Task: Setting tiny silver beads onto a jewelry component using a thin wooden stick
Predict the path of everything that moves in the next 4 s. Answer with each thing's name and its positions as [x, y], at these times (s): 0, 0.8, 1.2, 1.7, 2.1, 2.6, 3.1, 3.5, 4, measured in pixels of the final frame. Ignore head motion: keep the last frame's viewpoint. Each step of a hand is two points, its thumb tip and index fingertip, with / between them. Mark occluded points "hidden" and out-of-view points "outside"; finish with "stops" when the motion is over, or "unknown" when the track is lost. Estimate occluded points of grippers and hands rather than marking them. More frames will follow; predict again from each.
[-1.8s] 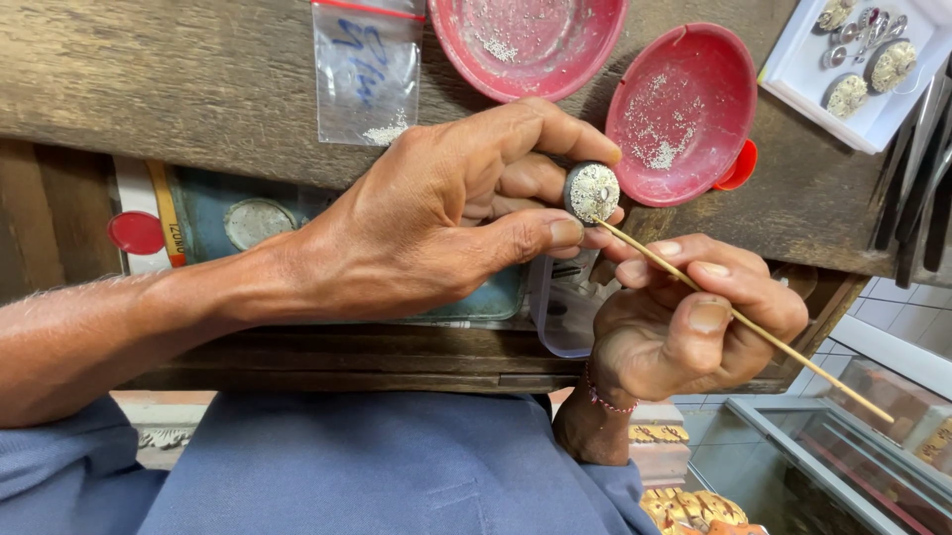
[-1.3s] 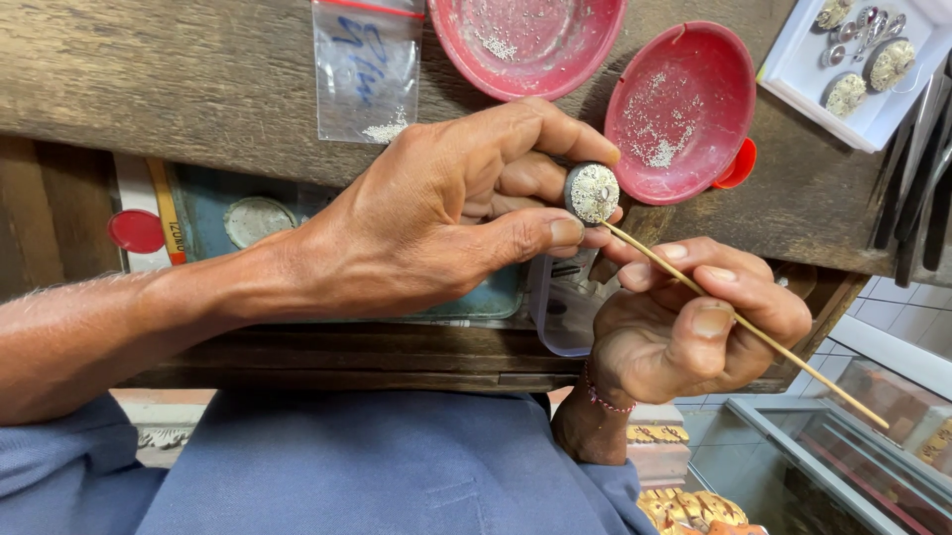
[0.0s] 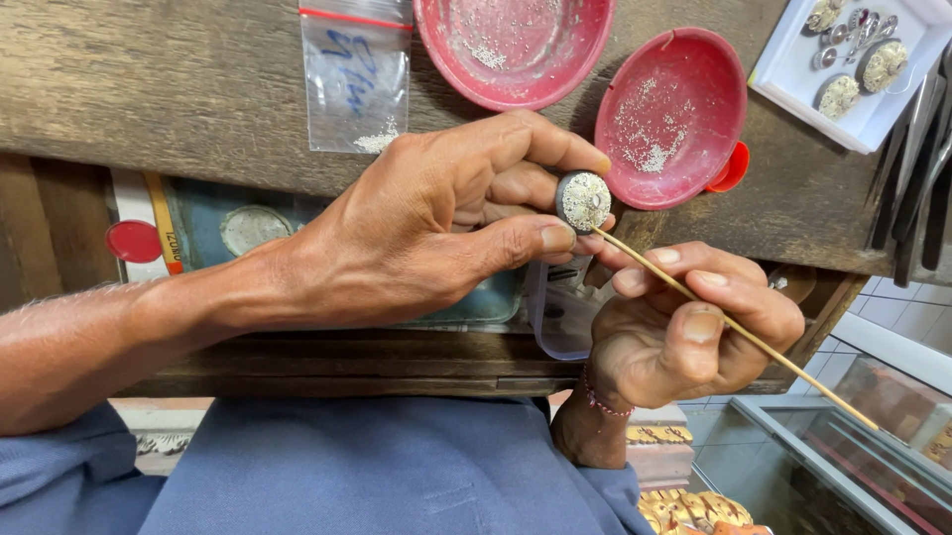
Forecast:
round beaded silver jewelry piece: [583, 201] [584, 201] [585, 204] [592, 199] [589, 202] [592, 201] [601, 192] [584, 194] [583, 193]
thin wooden stick: [735, 327] [731, 327] [732, 332] [873, 300] [870, 284] [871, 282] [845, 318] [742, 332] [734, 331]
left hand: [569, 239]/[606, 175] [571, 238]/[610, 179] [572, 242]/[609, 182] [577, 236]/[606, 171] [571, 237]/[603, 175] [572, 235]/[608, 174] [580, 223]/[618, 166] [571, 227]/[606, 165] [573, 232]/[603, 164]
right hand: [709, 303]/[711, 286] [703, 309]/[711, 289] [705, 317]/[718, 296] [826, 251]/[827, 235] [827, 228]/[806, 216] [835, 230]/[819, 218] [832, 295]/[815, 282] [725, 310]/[714, 290] [712, 306]/[705, 289]

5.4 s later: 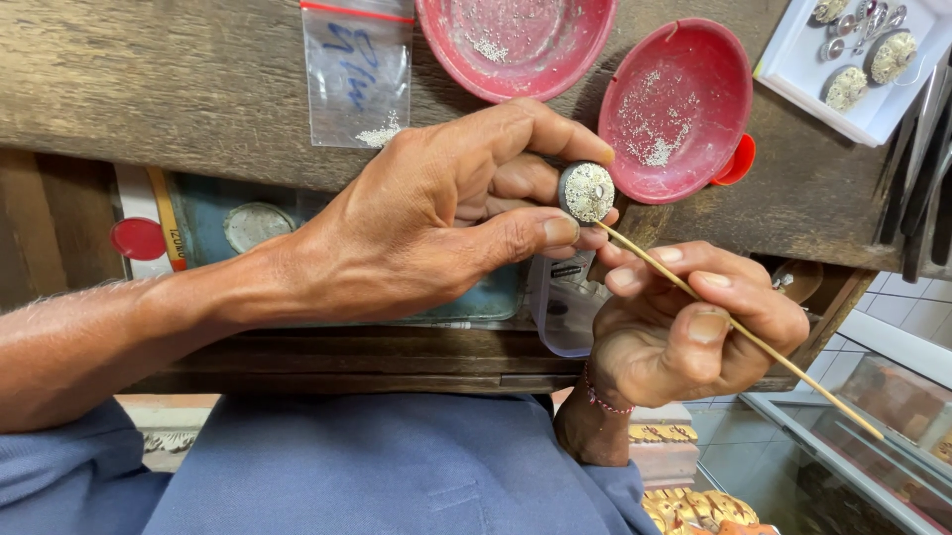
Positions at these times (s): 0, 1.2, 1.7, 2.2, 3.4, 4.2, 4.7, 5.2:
thin wooden stick: [738, 328] [752, 312] [759, 306] [866, 268] [829, 213] [804, 213] stops
left hand: [574, 229]/[611, 163] [573, 233]/[614, 170] [574, 225]/[621, 164] [574, 212]/[629, 151] [561, 215]/[616, 152] stops
right hand: [714, 303]/[711, 287] [740, 287]/[712, 279] [741, 287]/[717, 275] [850, 250]/[867, 218] [804, 176]/[801, 163] [758, 167]/[747, 167] [759, 171]/[749, 166] [752, 167]/[750, 160]

